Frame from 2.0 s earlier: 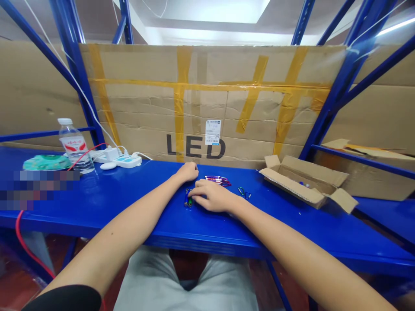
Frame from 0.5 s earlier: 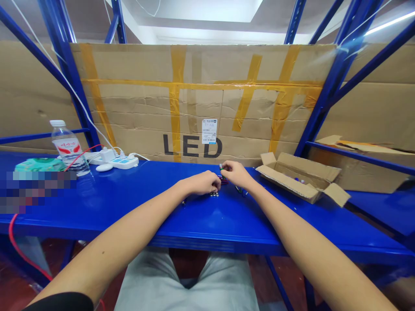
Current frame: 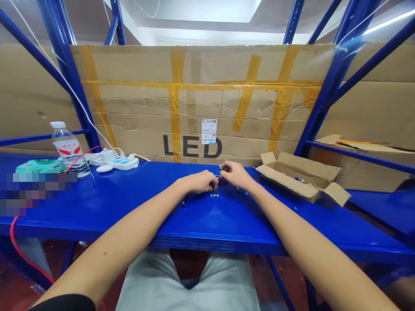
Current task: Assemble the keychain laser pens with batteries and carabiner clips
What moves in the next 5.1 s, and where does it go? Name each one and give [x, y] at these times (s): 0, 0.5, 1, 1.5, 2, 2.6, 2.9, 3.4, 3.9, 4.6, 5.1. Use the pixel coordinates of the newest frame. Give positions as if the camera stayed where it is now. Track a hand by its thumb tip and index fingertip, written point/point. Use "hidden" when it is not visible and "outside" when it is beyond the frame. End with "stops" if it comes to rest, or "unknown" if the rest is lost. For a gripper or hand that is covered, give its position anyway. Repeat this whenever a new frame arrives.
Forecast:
left hand: [209, 188]/[214, 193] [207, 190]/[209, 187] [210, 177]/[214, 175] [214, 173]/[221, 173] [207, 189]/[211, 190] [212, 173]/[213, 175] [215, 173]/[219, 174] [212, 190]/[214, 191] [214, 172]/[217, 172] [214, 170]/[219, 171] [202, 187]/[202, 185]
right hand: [223, 173]/[221, 171] [220, 178]/[220, 177] [219, 179]/[219, 179] [219, 180]/[217, 179] [221, 179]/[217, 177] [222, 179]/[218, 179] [222, 177]/[220, 178] [223, 176]/[219, 175] [222, 178]/[219, 178] [217, 174]/[218, 176] [218, 174]/[216, 174]

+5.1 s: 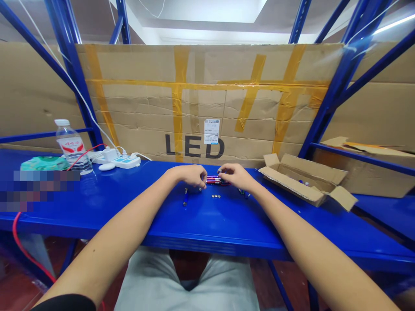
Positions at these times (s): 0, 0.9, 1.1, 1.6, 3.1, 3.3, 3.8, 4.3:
green laser pen: [221, 171] [223, 171] [225, 171] [225, 171] [223, 168] [215, 163] [209, 165] [219, 165]
green carabiner clip: hidden hidden hidden hidden [241, 191] [241, 191] [232, 178] [223, 165]
silver pen end cap: [200, 188] [216, 167] [218, 168] [219, 168] [218, 165] hidden hidden hidden
left hand: [204, 187]/[203, 185] [215, 169]/[216, 171] [217, 168]/[217, 171] [219, 169]/[220, 171] [217, 166]/[218, 167] [208, 157]/[208, 158] [212, 156]/[214, 157] [221, 168]/[223, 168]
right hand: [220, 175]/[218, 175] [222, 175]/[219, 170] [222, 172]/[223, 173] [221, 173]/[223, 169] [219, 171]/[220, 167] [236, 179]/[242, 180] [233, 185]/[239, 185] [223, 167]/[218, 165]

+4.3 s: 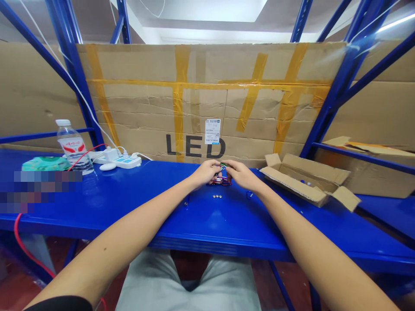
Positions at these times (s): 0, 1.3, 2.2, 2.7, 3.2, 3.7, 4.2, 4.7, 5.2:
green laser pen: [220, 165] [218, 165] [225, 166] [225, 165] [224, 166] [224, 166] [224, 166] [229, 163] [229, 164]
left hand: [222, 168]/[224, 168] [214, 159]/[213, 164] [189, 144]/[208, 150] [192, 144]/[212, 154] [196, 145]/[216, 154] stops

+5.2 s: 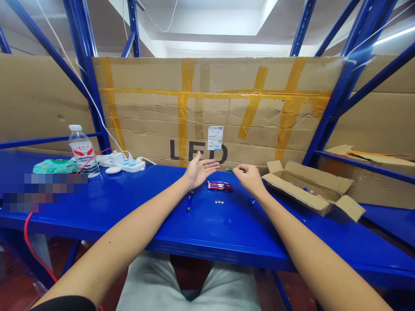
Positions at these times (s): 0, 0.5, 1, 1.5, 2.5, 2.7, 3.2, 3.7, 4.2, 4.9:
green laser pen: [231, 170] [230, 171] [220, 173] [218, 176] [216, 180] stops
blue laser pen: [189, 203] [189, 203] [189, 203] [189, 203] [189, 203] [202, 193] [229, 171] [229, 176] [225, 177] [225, 178]
left hand: [199, 150]/[217, 159] [200, 150]/[217, 160] [221, 175]/[222, 173] [212, 175]/[213, 176] [195, 196]/[193, 190] [192, 196]/[194, 192] [210, 193]/[211, 191] [221, 204]/[222, 205] [220, 177]/[224, 177] [216, 201]/[216, 204]
right hand: [234, 169]/[233, 175] [233, 169]/[232, 175] [224, 173]/[222, 178] [229, 176]/[227, 177] [209, 189]/[207, 192] [189, 205]/[188, 203] [227, 178]/[225, 171] [227, 182]/[228, 180] [226, 185]/[224, 183] [225, 184]/[224, 181]

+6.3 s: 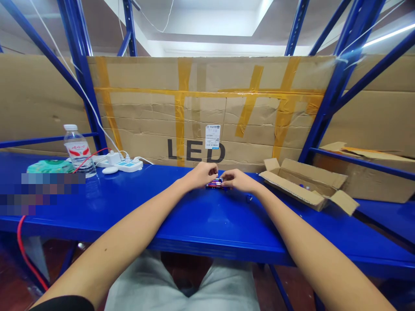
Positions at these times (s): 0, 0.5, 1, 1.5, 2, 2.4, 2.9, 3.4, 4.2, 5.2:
blue laser pen: [221, 178] [219, 178] [217, 177] [222, 172] [224, 173] [225, 173] [225, 173] [210, 170] [220, 175] [218, 174]
blue carabiner clip: [249, 199] [249, 199] [249, 199] [249, 199] [249, 199] [249, 199] [249, 199] [249, 199] [227, 180] [223, 169]
silver pen end cap: [190, 190] [190, 190] [203, 179] [217, 169] [219, 171] [220, 172] [220, 173] hidden hidden hidden
left hand: [216, 177]/[217, 178] [197, 187]/[194, 186] [209, 172]/[212, 172] [217, 169]/[218, 170] [220, 172]/[219, 173] [222, 173]/[221, 174] [222, 173]/[221, 174] [212, 163]/[210, 163] [225, 179]/[226, 176] [221, 171]/[220, 170]
right hand: [222, 185]/[220, 183] [219, 184]/[217, 181] [216, 182]/[212, 180] [219, 175]/[216, 172] [221, 174]/[221, 176] [219, 176]/[223, 173] [219, 176]/[224, 176] [236, 188]/[246, 187] [224, 184]/[226, 185] [222, 170]/[219, 170]

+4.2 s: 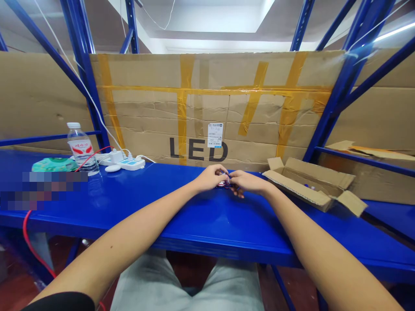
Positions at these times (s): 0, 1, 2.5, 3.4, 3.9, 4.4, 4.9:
blue carabiner clip: [230, 179] [226, 167] [223, 168] [223, 166] stops
left hand: [228, 178]/[229, 175] [224, 170]/[223, 169] [222, 169]/[219, 173] [225, 166]/[218, 171] [226, 166]/[223, 170] [226, 171]/[225, 169] [224, 168]/[223, 168]
right hand: [227, 183]/[229, 184] [225, 169]/[222, 168] [222, 172]/[215, 166] [224, 170]/[217, 164] [226, 168]/[220, 163] stops

